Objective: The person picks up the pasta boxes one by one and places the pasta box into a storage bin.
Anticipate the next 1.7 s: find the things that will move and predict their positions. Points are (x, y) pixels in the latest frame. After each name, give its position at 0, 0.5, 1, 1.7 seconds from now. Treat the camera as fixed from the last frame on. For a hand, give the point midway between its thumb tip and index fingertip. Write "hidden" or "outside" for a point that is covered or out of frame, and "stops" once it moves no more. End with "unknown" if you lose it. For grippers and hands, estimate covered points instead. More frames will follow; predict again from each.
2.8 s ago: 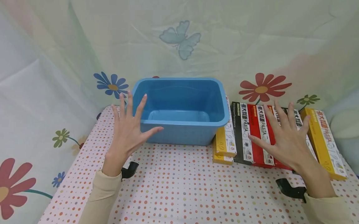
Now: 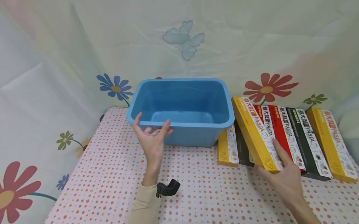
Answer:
yellow pasta box: (256, 132) (254, 105) (202, 100) (183, 113)
right hand: (273, 151) (282, 132) (231, 110) (207, 113)

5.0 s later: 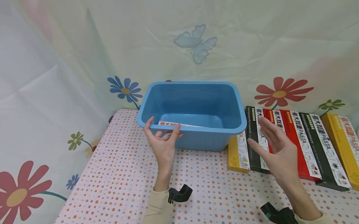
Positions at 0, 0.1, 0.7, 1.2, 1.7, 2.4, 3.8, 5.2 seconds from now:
yellow pasta box: (238, 144) (238, 144) (238, 144) (238, 142) (238, 143) (238, 142) (237, 143) (237, 152)
right hand: (262, 129) (261, 137) (245, 159) (245, 159) (245, 157) (246, 156) (244, 158) (245, 173)

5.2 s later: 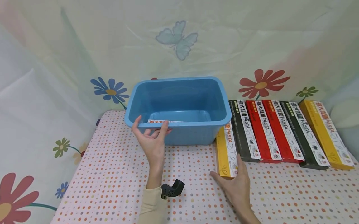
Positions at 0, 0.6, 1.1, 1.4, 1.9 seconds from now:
yellow pasta box: (226, 144) (235, 150) (268, 133) (250, 103) (210, 81)
right hand: (234, 163) (251, 173) (290, 162) (278, 130) (244, 95)

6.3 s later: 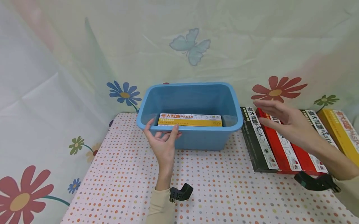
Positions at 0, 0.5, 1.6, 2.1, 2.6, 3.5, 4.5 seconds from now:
black pasta box: (259, 138) (259, 138) (256, 136) (255, 137) (255, 137) (263, 130) (195, 100)
right hand: (265, 112) (268, 147) (268, 152) (267, 155) (266, 156) (281, 151) (223, 108)

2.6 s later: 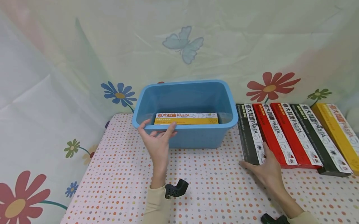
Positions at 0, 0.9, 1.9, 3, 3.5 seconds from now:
black pasta box: (250, 134) (258, 126) (189, 99) (187, 117) (186, 119)
left hand: (170, 121) (170, 122) (168, 121) (158, 122) (158, 122)
right hand: (262, 152) (276, 147) (218, 106) (212, 115) (210, 117)

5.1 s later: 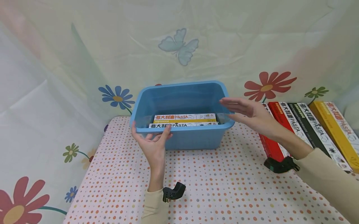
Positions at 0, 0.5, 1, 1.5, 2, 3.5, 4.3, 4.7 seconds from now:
red pasta box: (273, 146) (273, 146) (273, 146) (273, 131) (270, 131) (262, 131) (212, 86) (184, 96)
right hand: (233, 109) (291, 130) (289, 143) (288, 140) (282, 147) (286, 146) (256, 101) (214, 95)

